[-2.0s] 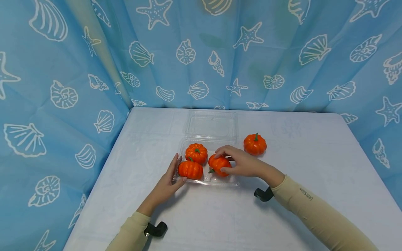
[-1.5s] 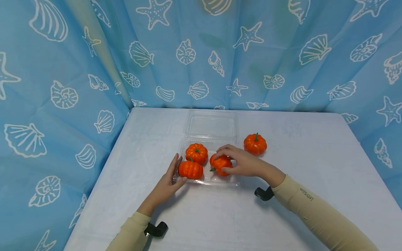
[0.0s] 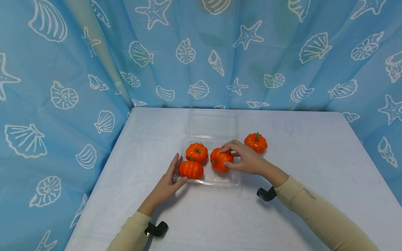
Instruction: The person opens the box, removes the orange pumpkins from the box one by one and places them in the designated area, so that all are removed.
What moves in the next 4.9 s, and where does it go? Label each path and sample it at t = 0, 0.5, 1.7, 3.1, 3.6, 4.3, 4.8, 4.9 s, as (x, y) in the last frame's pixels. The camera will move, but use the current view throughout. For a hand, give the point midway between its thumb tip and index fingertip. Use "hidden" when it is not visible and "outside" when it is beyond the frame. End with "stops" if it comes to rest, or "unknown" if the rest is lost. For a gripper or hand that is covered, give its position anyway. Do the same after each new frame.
small orange pumpkin: (222, 160) (223, 157) (229, 152) (250, 143) (258, 141) (269, 140) (278, 140) (280, 140)
right hand: (225, 158) (227, 155) (235, 149) (258, 141) (266, 138) (277, 138) (285, 139) (286, 139)

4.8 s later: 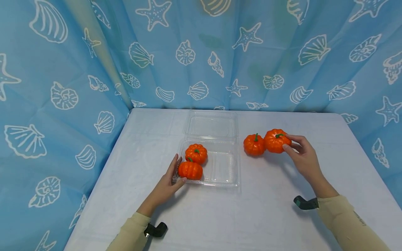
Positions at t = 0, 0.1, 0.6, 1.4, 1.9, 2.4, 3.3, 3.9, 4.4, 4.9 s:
right hand: (284, 140) (285, 140) (286, 144) (282, 146) (283, 146) (284, 145) (281, 140) (265, 138) (249, 138) (233, 135)

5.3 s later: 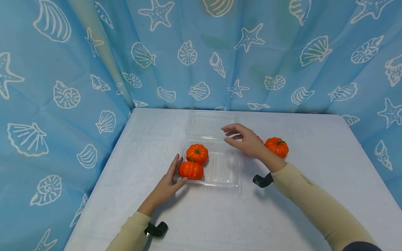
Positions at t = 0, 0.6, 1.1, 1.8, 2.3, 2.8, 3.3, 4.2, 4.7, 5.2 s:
small orange pumpkin: (197, 154) (197, 154) (197, 154) (197, 154) (198, 154) (202, 155) (206, 154) (209, 153) (212, 153) (215, 152)
right hand: (226, 134) (213, 140) (204, 145) (200, 152) (202, 153) (205, 153) (209, 152) (212, 152) (215, 151) (219, 150)

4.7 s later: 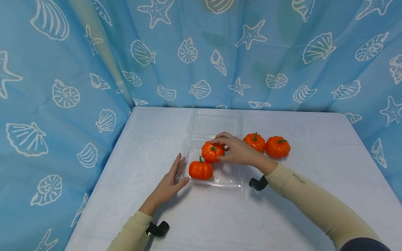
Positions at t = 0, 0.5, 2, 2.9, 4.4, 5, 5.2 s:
small orange pumpkin: (213, 152) (216, 151) (241, 146) (259, 157) (256, 167) stops
right hand: (216, 150) (220, 149) (245, 145) (262, 156) (260, 166) (259, 158) (256, 154)

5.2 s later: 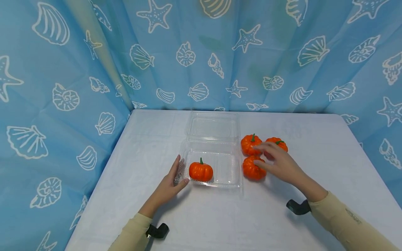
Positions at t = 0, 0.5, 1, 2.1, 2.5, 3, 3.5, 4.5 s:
small orange pumpkin: (201, 172) (201, 172) (201, 172) (201, 172) (201, 171) (203, 166) (209, 160) (209, 160)
right hand: (254, 155) (240, 147) (226, 146) (202, 162) (201, 167) (204, 164) (210, 159) (210, 160)

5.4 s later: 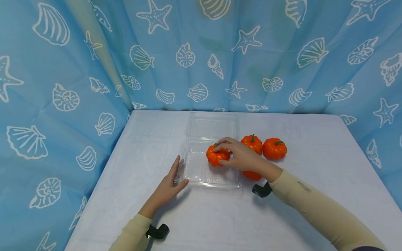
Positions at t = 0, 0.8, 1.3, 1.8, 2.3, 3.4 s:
small orange pumpkin: (218, 155) (235, 148) (251, 149) (266, 154) (280, 160) (278, 166)
right hand: (219, 156) (237, 151) (252, 150) (265, 155) (278, 161) (276, 168)

